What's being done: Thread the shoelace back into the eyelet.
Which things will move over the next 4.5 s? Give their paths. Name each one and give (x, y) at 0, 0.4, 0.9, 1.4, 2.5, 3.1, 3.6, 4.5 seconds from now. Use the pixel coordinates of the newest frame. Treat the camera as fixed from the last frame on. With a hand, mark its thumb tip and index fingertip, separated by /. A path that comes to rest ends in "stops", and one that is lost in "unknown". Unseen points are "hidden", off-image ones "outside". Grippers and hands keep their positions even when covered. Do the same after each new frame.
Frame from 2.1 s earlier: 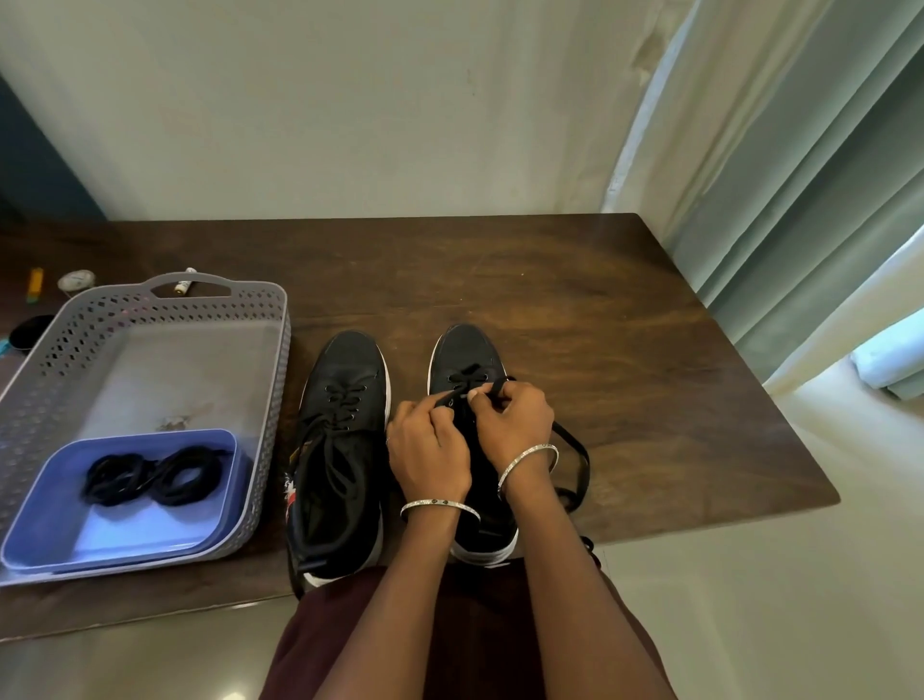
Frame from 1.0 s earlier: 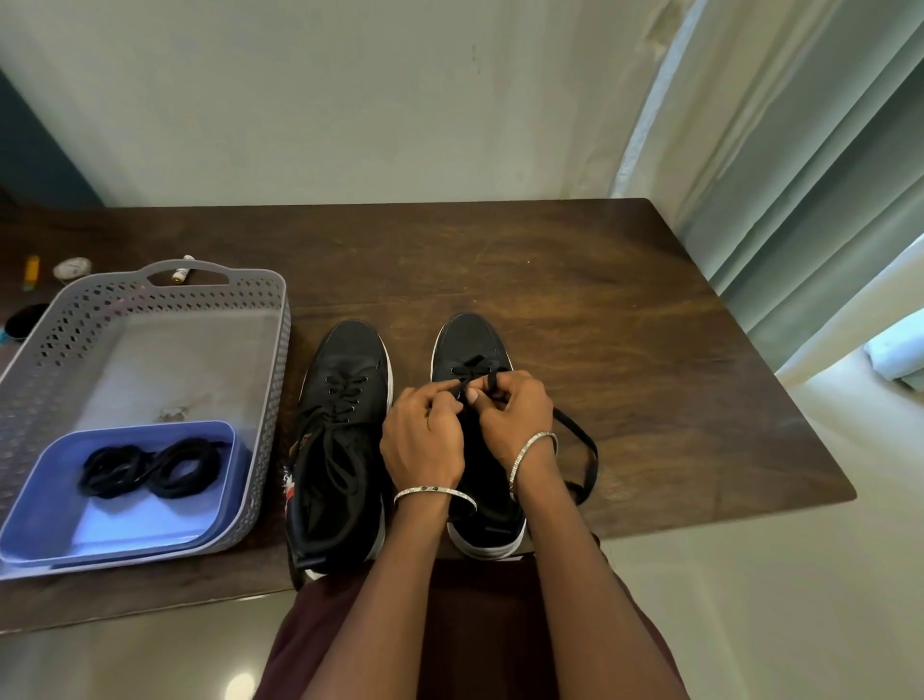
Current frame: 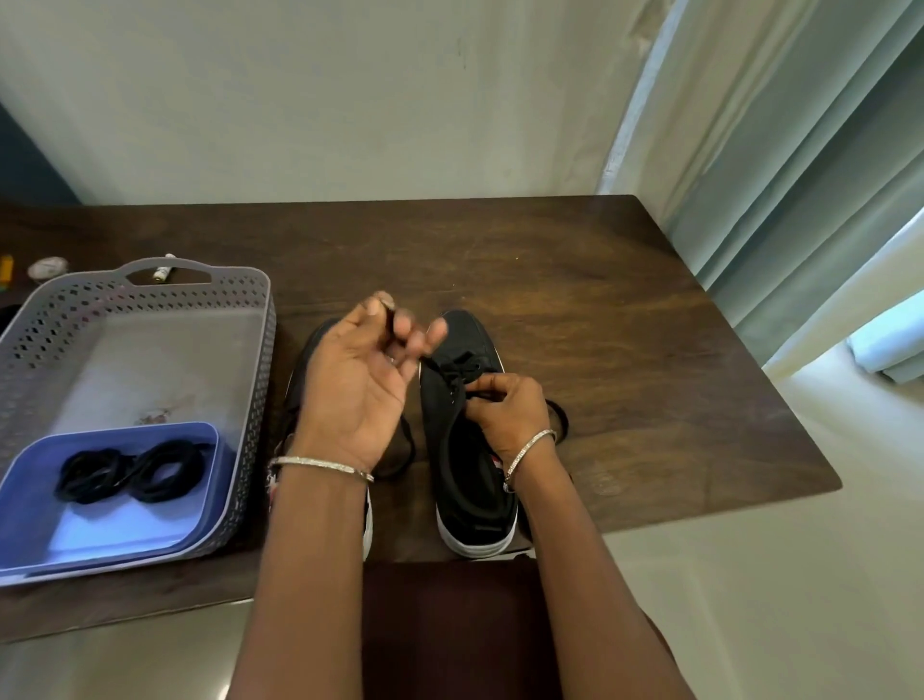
black shoelace: (436, 368) (445, 381) (446, 384) (422, 391) (450, 377) stops
left hand: (386, 302)/(391, 305) (437, 361)/(443, 373) (445, 379)/(434, 377) (382, 312)/(389, 344) (437, 391)/(449, 377) (434, 369)/(428, 388) (424, 371)/(434, 406) (434, 372)/(444, 402)
right hand: (452, 409)/(452, 393) (454, 407)/(457, 393) (450, 406)/(457, 392) (453, 408)/(458, 393) (473, 384)/(462, 372) (456, 385)/(455, 383) (480, 382)/(465, 369) (461, 395)/(470, 393)

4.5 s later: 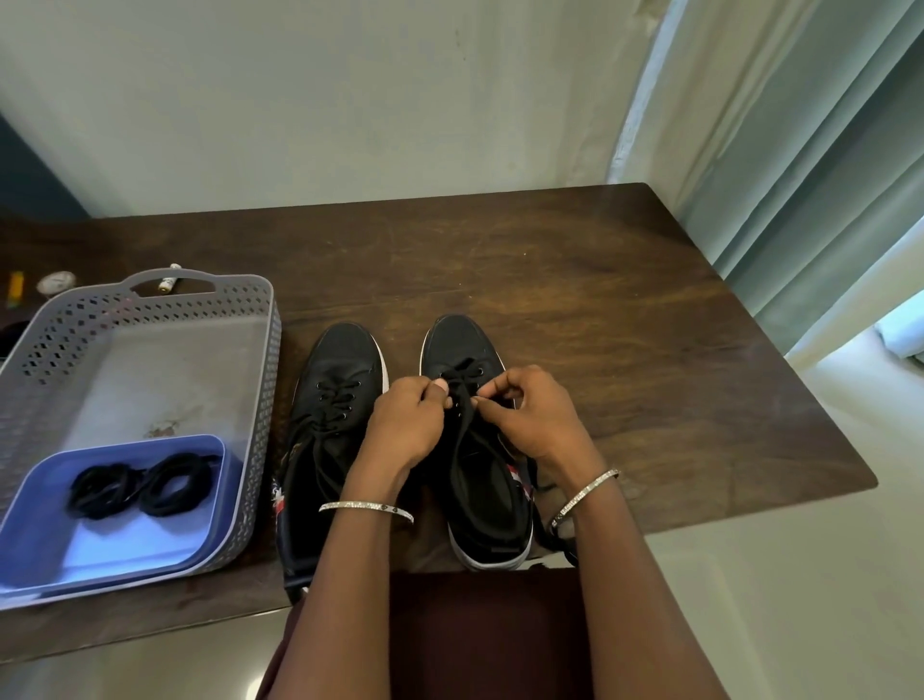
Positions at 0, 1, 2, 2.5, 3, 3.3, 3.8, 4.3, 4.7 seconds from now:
black sneaker with white sole: (472, 439) (475, 440) (475, 439) (474, 441) (482, 467) (482, 467) (482, 467) (482, 467) (483, 452)
black shoelace: (459, 387) (460, 390) (459, 386) (458, 368) (511, 412) (574, 384) (541, 294) (552, 324) (526, 386)
left hand: (442, 377)/(453, 408) (434, 390)/(445, 413) (443, 325)/(448, 375) (442, 262)/(463, 313) (418, 408)/(417, 402) (561, 394)/(587, 359) (352, 301)/(368, 333) (492, 309)/(482, 262) (478, 453)/(452, 410)
right hand: (471, 400)/(480, 397) (499, 392)/(493, 401) (503, 398)/(498, 408) (502, 398)/(500, 405) (544, 398)/(555, 433) (577, 332)/(576, 403) (912, 253)/(879, 325) (832, 321)/(795, 293) (558, 382)/(538, 402)

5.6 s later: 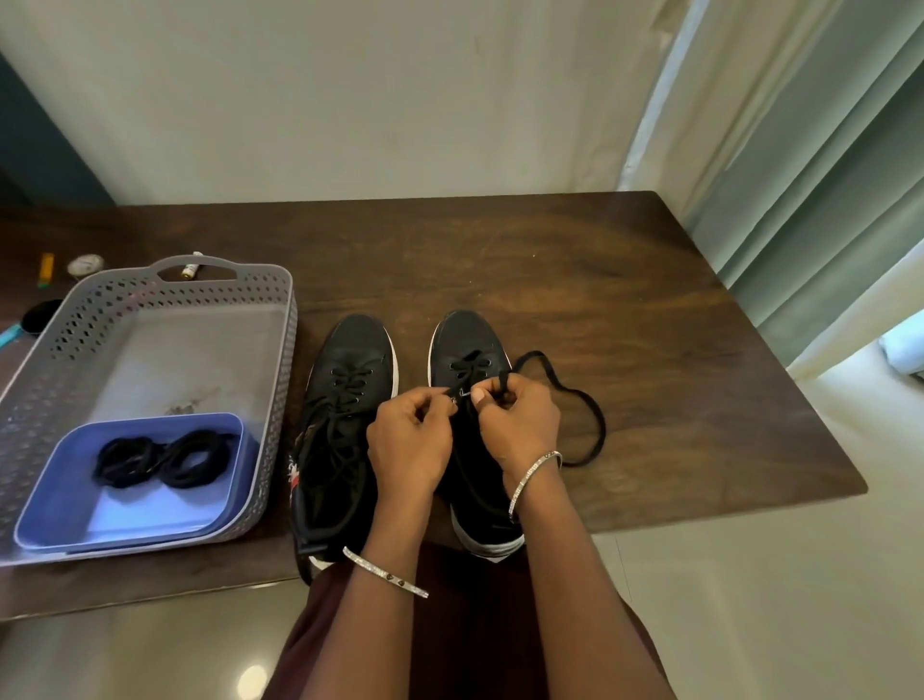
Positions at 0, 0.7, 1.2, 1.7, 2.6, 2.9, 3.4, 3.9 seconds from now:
black shoelace: (508, 372) (506, 374) (502, 375) (498, 381) (463, 387) (440, 355) (456, 381) (462, 375)
left hand: (443, 397)/(456, 388) (443, 397)/(459, 390) (445, 393)/(460, 387) (446, 383)/(450, 387) (451, 387)/(445, 397) (396, 278)/(408, 290) (454, 366)/(448, 374) (460, 378)/(450, 377)
right hand: (479, 390)/(474, 395) (479, 394)/(476, 395) (471, 391)/(470, 392) (463, 413)/(463, 398) (469, 428)/(459, 406) (469, 427)/(461, 407) (468, 425)/(465, 403) (462, 424)/(470, 404)

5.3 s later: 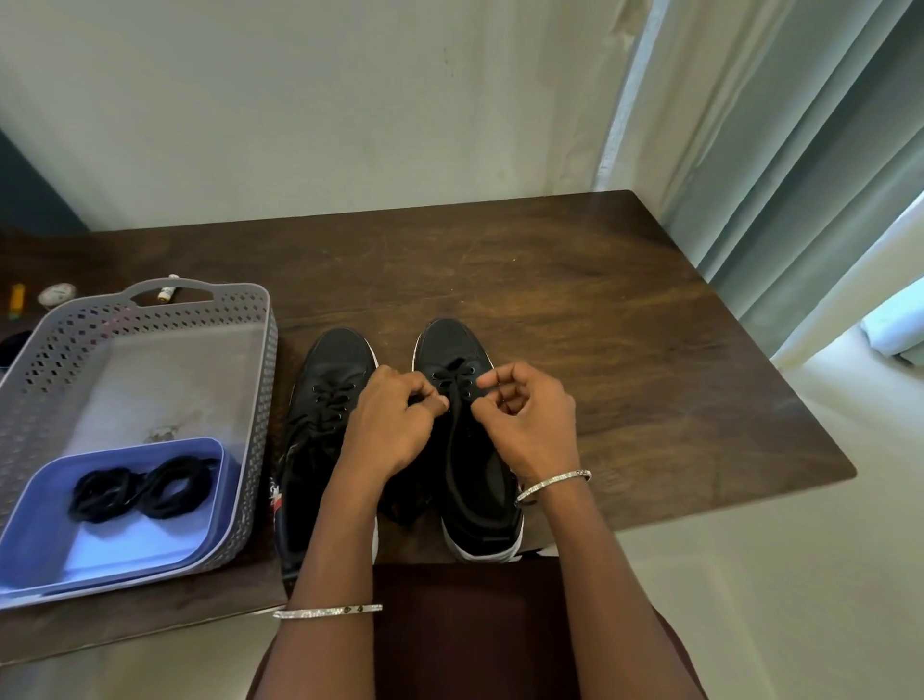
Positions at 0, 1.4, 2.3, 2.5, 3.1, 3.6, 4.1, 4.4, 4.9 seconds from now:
black shoelace: (452, 384) (449, 379) (480, 338) (488, 337) (490, 384) (446, 351) (470, 382) (477, 383) (455, 379)
left hand: (444, 397)/(441, 409) (436, 373)/(433, 387) (421, 363)/(396, 338) (441, 376)/(400, 340) (446, 376)/(459, 330) (350, 346)/(353, 345) (462, 361)/(484, 330) (476, 380)/(488, 368) (446, 364)/(451, 372)
right hand: (479, 404)/(479, 386) (471, 372)/(470, 383) (580, 331)/(568, 350) (615, 329)/(596, 338) (521, 340)/(503, 373) (533, 354)/(517, 383) (469, 395)/(474, 380) (478, 384)/(487, 373) (458, 431)/(469, 396)

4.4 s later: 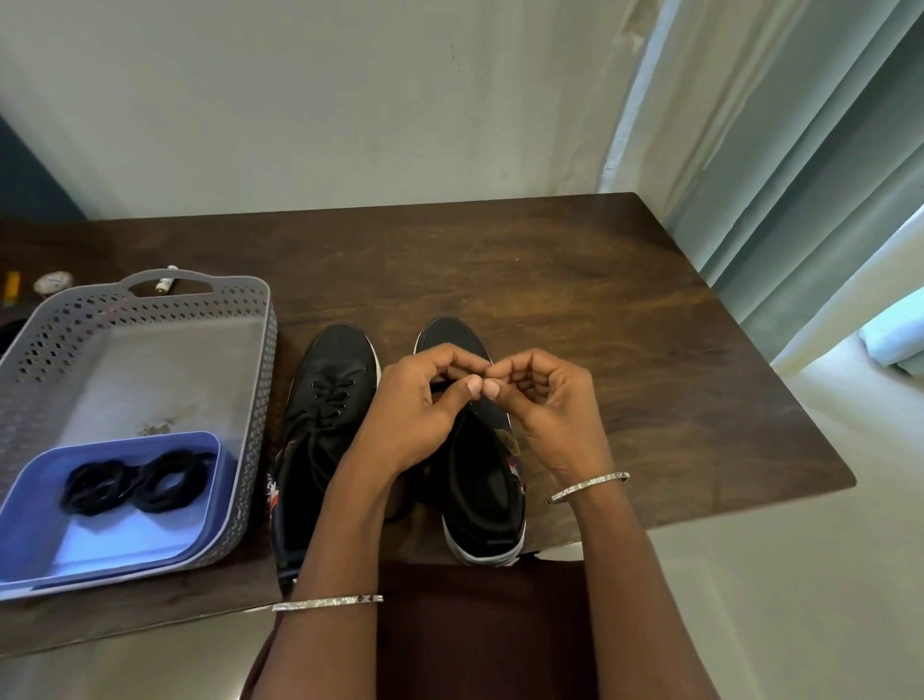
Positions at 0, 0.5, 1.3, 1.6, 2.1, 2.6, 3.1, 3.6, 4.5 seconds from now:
black shoelace: (479, 382) (457, 378) (467, 389) (473, 387) stops
left hand: (478, 380)/(491, 368) (448, 363)/(453, 371) (465, 392)/(471, 396) (469, 396)/(467, 397) (480, 390)/(466, 394) (471, 389)/(474, 395) (471, 400)/(470, 408) (465, 394)/(465, 397) (473, 393)/(468, 390)
right hand: (481, 384)/(490, 373) (459, 431)/(470, 395) (484, 410)/(483, 407) (481, 411)/(476, 409) (488, 407)/(481, 406) (487, 412)/(484, 406) (489, 414)/(484, 407) (489, 415)/(482, 407) (483, 398)/(474, 403)

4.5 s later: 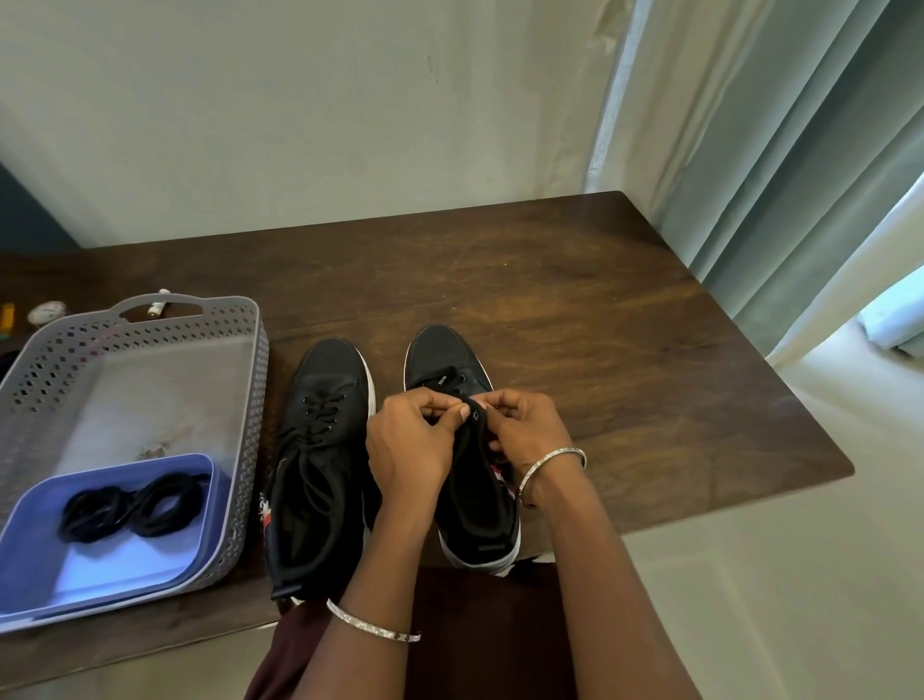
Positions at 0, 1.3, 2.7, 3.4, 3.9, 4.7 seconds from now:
black shoelace: (459, 390) (440, 393) (444, 389) (442, 394) (453, 395) (462, 394)
left hand: (463, 401)/(457, 398) (485, 425)/(388, 412) (484, 423)/(407, 404) (361, 396)/(355, 430) (481, 414)/(404, 398) (459, 405)/(443, 429)
right hand: (473, 405)/(465, 411) (472, 397)/(481, 418) (464, 392)/(481, 401) (484, 390)/(488, 408) (486, 363)/(467, 386) (487, 400)/(479, 403)

